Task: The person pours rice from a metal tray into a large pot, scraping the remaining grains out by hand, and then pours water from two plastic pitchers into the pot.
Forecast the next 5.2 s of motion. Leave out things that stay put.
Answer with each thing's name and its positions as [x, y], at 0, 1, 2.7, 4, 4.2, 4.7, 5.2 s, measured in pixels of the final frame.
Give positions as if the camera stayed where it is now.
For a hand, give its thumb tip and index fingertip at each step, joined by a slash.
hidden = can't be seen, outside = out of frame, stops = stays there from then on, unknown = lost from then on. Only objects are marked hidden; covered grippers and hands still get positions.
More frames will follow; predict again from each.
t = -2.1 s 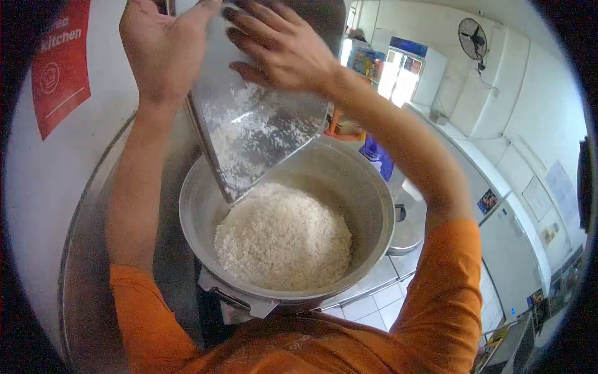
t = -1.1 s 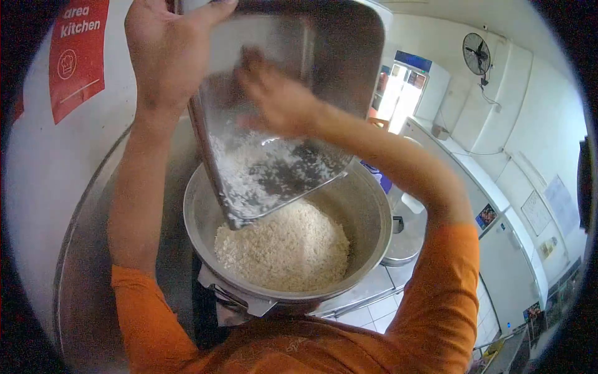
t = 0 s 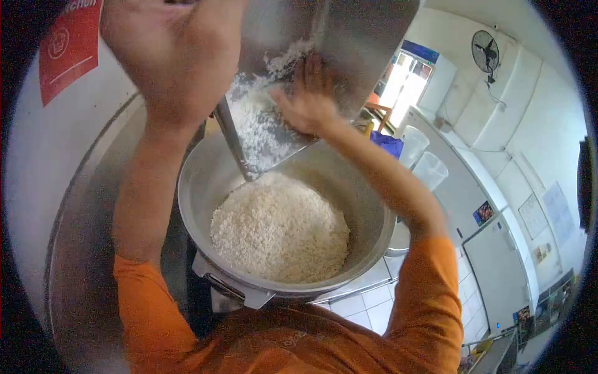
rectangular metal tray: [299, 61] [271, 60] hidden [304, 61] [292, 64] [296, 50] [292, 47]
left hand: outside [189, 19]/[140, 5] unknown
right hand: [274, 90]/[304, 61] [225, 138]/[228, 149] unknown

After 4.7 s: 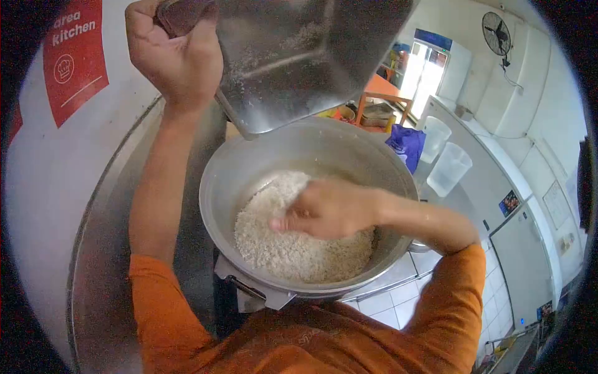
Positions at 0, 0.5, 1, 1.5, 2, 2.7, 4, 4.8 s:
rectangular metal tray: [294, 51] [291, 49] [276, 42] [289, 52] [278, 39] [296, 24] [300, 23] [250, 46]
left hand: [214, 3]/outside [211, 23]/[178, 20] outside/[140, 5] [199, 14]/[164, 8] [197, 10]/[162, 4] outside [208, 3]/[156, 7] [178, 10]/[122, 24]
right hand: [274, 199]/[290, 202] [274, 220]/[287, 216] [258, 231]/[267, 215] [254, 143]/[251, 119] [253, 138]/[250, 114] [243, 83]/[244, 98] [246, 72]/[262, 56] [263, 69]/[280, 51]

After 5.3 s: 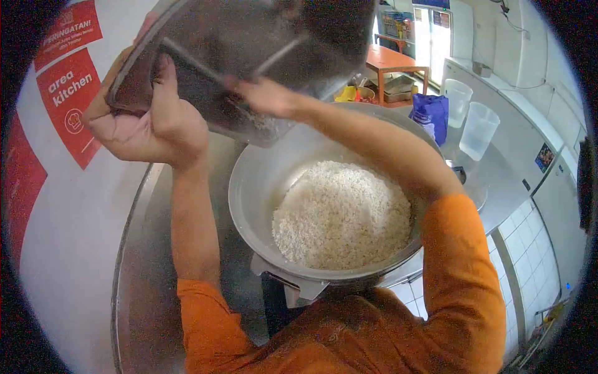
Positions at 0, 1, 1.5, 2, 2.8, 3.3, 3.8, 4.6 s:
rectangular metal tray: [252, 51] [256, 63] [290, 49] [294, 31] [278, 31] [271, 30] [292, 24] [273, 56]
left hand: [161, 51]/[120, 65] [169, 56]/[131, 62] [188, 33]/[146, 37] [190, 23]/[150, 25] [181, 26]/[142, 30] [171, 29]/[132, 36] [182, 21]/[133, 33] [160, 45]/[124, 48]
right hand: [226, 80]/[228, 86] [316, 212]/[320, 190] [323, 236]/[330, 208] [313, 224]/[311, 199] [282, 139]/[291, 118] [283, 158]/[290, 146] [277, 192]/[270, 153] [284, 141]/[289, 117]

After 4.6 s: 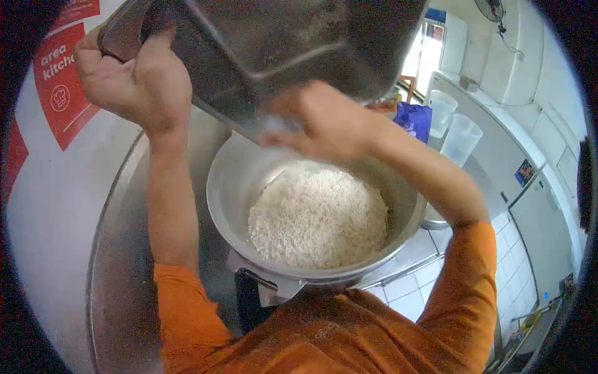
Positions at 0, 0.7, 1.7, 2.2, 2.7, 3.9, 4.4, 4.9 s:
rectangular metal tray: [271, 47] [267, 61] [204, 81] [255, 60] [246, 56] [259, 58] [281, 37] [284, 27]
left hand: [159, 22]/[123, 20] [170, 28]/[135, 26] [99, 72]/[68, 69] [111, 49]/[86, 47] [121, 49]/[101, 43] [180, 18]/[164, 6] [163, 41]/[149, 39] [158, 4]/[130, 4]
right hand: [272, 135]/[277, 111] [257, 161]/[263, 118] [371, 228]/[359, 219] [366, 136]/[380, 51] [329, 214]/[318, 163] [343, 262]/[330, 241] [402, 62]/[426, 53] [359, 215]/[350, 180]

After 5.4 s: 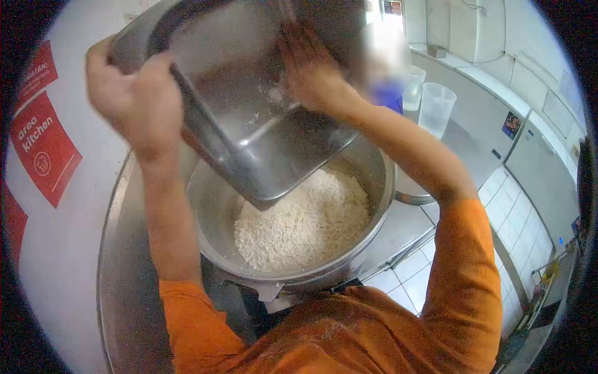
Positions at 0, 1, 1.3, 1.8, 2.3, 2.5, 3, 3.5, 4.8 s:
rectangular metal tray: [248, 84] [248, 115] [311, 95] [312, 55] [304, 34] [308, 52] [314, 43] [334, 17] [394, 53]
left hand: [161, 47]/[135, 33] [137, 74]/[102, 63] [220, 22]/outside outside outside outside outside outside outside
right hand: [278, 85]/[283, 51] [360, 197]/[359, 192] [344, 121]/[339, 86] [262, 116]/[274, 105] [262, 93]/[265, 93] [251, 78]/[252, 78] [260, 85]/[280, 44] [245, 82]/[270, 51] [269, 44]/[309, 26]

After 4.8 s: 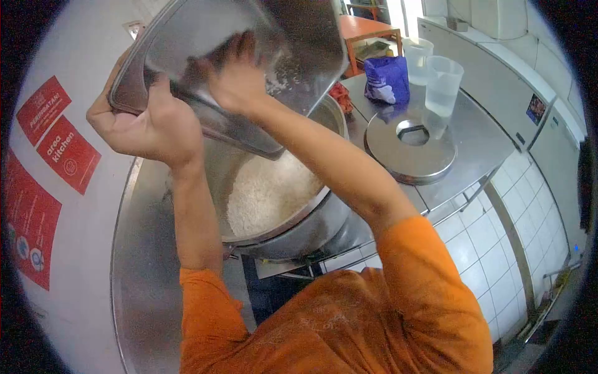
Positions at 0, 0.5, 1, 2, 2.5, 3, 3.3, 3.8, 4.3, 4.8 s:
rectangular metal tray: [234, 65] [263, 61] [259, 61] [233, 55] [162, 71] [139, 83] [123, 101] [120, 116] [132, 133] [108, 152]
left hand: [155, 68]/[119, 72] [189, 66]/[150, 75] [177, 78]/[139, 96] [154, 101]/[123, 129] [107, 122]/[84, 155] [94, 119]/[76, 148] [81, 133]/[66, 154] [90, 130]/[77, 143] [102, 139]/[89, 149] [91, 144]/[83, 149]
right hand: [198, 65]/[238, 32] [242, 97]/[262, 80] [236, 61]/[261, 48] [206, 73]/[221, 59] [168, 84]/[179, 78] [161, 95]/[172, 101] [171, 112]/[185, 88] [191, 168]/[204, 161] [156, 143]/[169, 128] [181, 150]/[180, 129]

